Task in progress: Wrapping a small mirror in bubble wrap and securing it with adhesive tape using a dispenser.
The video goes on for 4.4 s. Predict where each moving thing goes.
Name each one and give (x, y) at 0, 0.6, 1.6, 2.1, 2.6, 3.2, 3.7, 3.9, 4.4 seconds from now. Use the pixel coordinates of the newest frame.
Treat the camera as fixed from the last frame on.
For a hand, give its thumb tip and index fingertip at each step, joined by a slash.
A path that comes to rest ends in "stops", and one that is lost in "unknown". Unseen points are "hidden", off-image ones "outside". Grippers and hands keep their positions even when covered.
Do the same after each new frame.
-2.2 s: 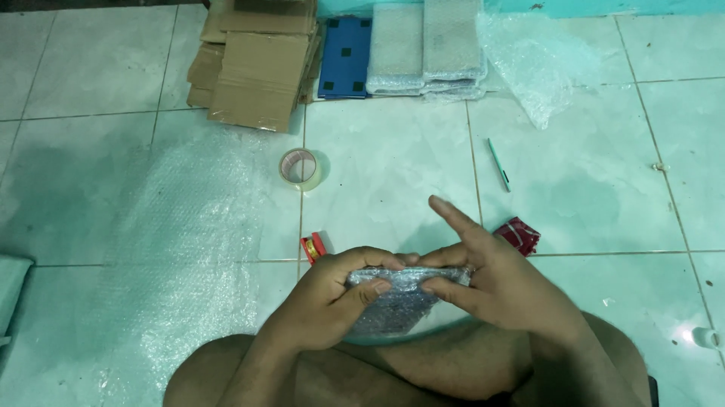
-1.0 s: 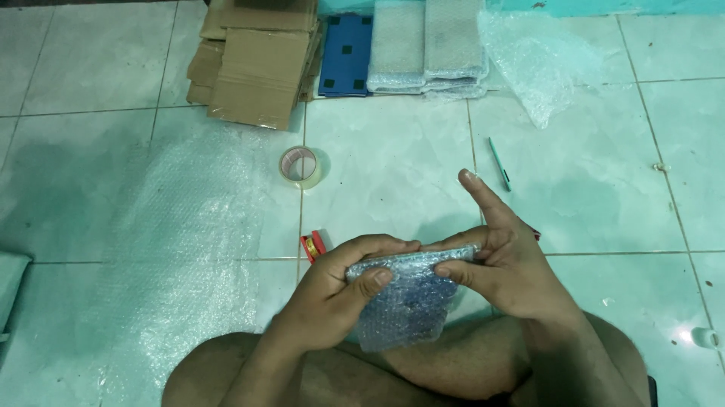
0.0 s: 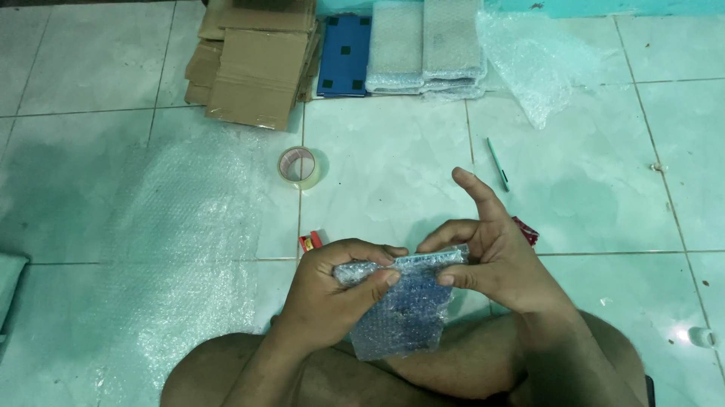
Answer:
bubble-wrapped blue mirror: (402, 303) (391, 293) (389, 278) (390, 265) (384, 283) (391, 286) (391, 276) (400, 269) (432, 250)
left hand: (392, 283)/(392, 268) (380, 267)/(379, 257) (374, 263)/(375, 255) (379, 269)/(381, 258) (368, 267)/(366, 260) (380, 264)/(380, 253) (380, 239)/(374, 227) (377, 221)/(348, 189) (331, 281)/(309, 228)
right hand: (442, 282)/(452, 168) (459, 285)/(447, 270) (428, 252)/(415, 266) (423, 245)/(414, 258) (411, 253)/(428, 261) (417, 251)/(413, 248) (409, 237)/(403, 237) (424, 214)/(416, 216) (455, 207)/(459, 203)

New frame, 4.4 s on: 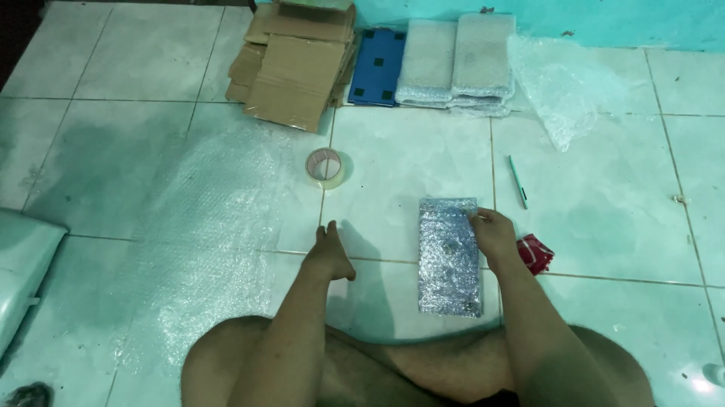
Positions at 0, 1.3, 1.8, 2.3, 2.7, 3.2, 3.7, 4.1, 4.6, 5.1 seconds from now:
bubble-wrapped blue mirror: (449, 257) (449, 254) (449, 254) (449, 254) (449, 254) (448, 257) (416, 262) (421, 266) (425, 271) (419, 276)
red tape dispenser: hidden (414, 215) (402, 209) (402, 211) (402, 211) (352, 239) (351, 237) stops
left hand: (348, 277)/(330, 225) (409, 249)/(407, 188) (405, 243)/(383, 177) (405, 245)/(384, 175) (417, 236)/(381, 185) (358, 256)/(339, 221) (386, 216)/(392, 197) (412, 248)/(417, 222) (406, 243)/(414, 242) (403, 248)/(411, 256)
right hand: (475, 217)/(478, 214) (418, 238)/(414, 244) (415, 243)/(409, 256) (413, 245)/(410, 259) (405, 245)/(413, 255) (463, 236)/(491, 219) (431, 254)/(457, 187) (429, 251)/(469, 202) (429, 241)/(453, 213) (430, 255)/(443, 267)

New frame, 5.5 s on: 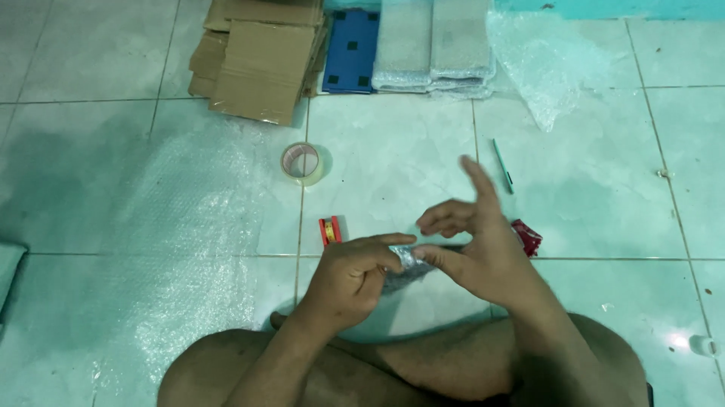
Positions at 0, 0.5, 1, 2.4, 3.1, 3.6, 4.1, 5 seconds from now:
bubble-wrapped blue mirror: (409, 268) (417, 275) (421, 263) (415, 278) (403, 282) (398, 253) (398, 256) (400, 260)
left hand: (386, 250)/(399, 275) (385, 282)/(397, 290) (404, 266)/(414, 251) (399, 273)/(414, 255) (387, 260)/(401, 240) (373, 230)/(379, 214) stops
right hand: (417, 255)/(470, 162) (416, 273)/(432, 171) (413, 272)/(434, 177) (421, 275)/(427, 180) (410, 259)/(429, 178) (432, 213)/(429, 209) (428, 215)/(423, 213) (419, 225)/(411, 225)

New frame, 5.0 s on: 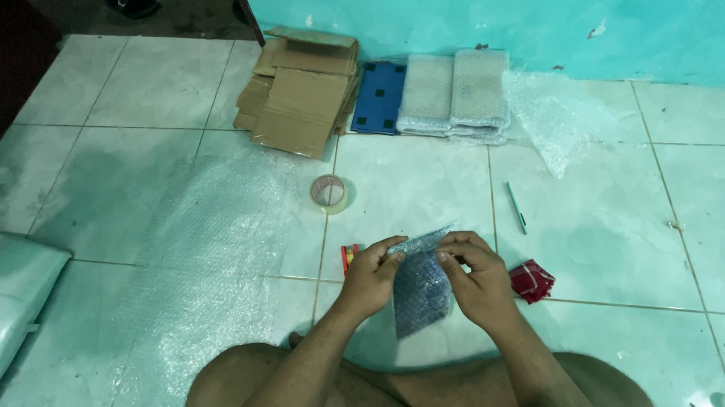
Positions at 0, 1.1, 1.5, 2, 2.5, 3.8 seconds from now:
right hand: (441, 253)/(433, 253) (433, 257)/(424, 260) (432, 258)/(423, 266) (429, 261)/(419, 270) (419, 266)/(415, 265) (415, 268)/(409, 271)

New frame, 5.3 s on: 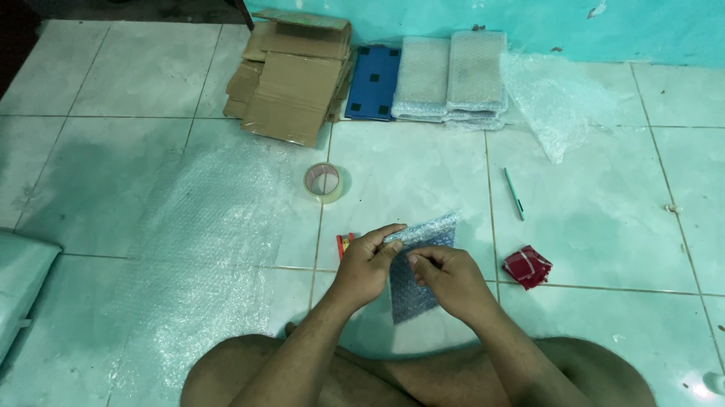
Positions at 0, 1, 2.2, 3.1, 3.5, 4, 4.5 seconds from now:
left hand: (397, 244)/(406, 228) (397, 246)/(405, 230) (399, 249)/(406, 232) (400, 249)/(409, 231) (402, 252)/(410, 236) stops
right hand: (413, 256)/(410, 259) (415, 255)/(407, 263) (411, 257)/(406, 258) (419, 258)/(417, 252) (419, 250)/(430, 250) stops

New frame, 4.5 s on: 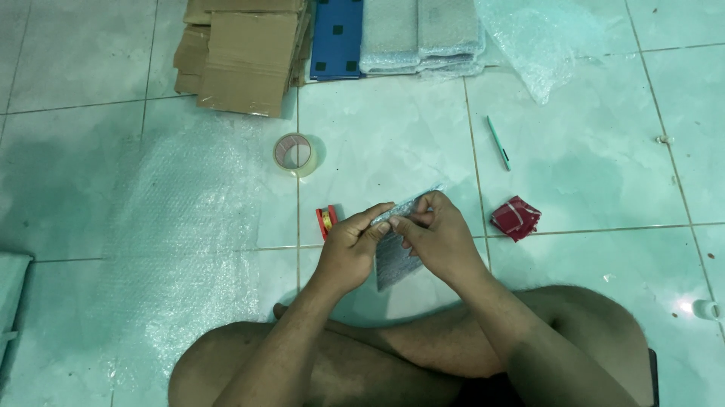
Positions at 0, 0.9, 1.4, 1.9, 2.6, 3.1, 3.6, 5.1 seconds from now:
bubble-wrapped blue mirror: (401, 240) (406, 244) (406, 239) (384, 215) (390, 202) (362, 193) (441, 207) (359, 230)
left hand: (384, 226)/(392, 206) (380, 224)/(390, 205) (371, 215)/(376, 194) (312, 189)/(317, 171) (297, 194)/(286, 184) (257, 221)/(280, 193) (383, 239)/(390, 226) (260, 103)/(264, 105)
right hand: (395, 218)/(414, 217) (398, 225)/(418, 215) (437, 201)/(438, 200) (424, 234)/(415, 225) (442, 259)/(428, 229) (449, 263)/(480, 211) (434, 249)/(435, 231) (313, 100)/(318, 104)

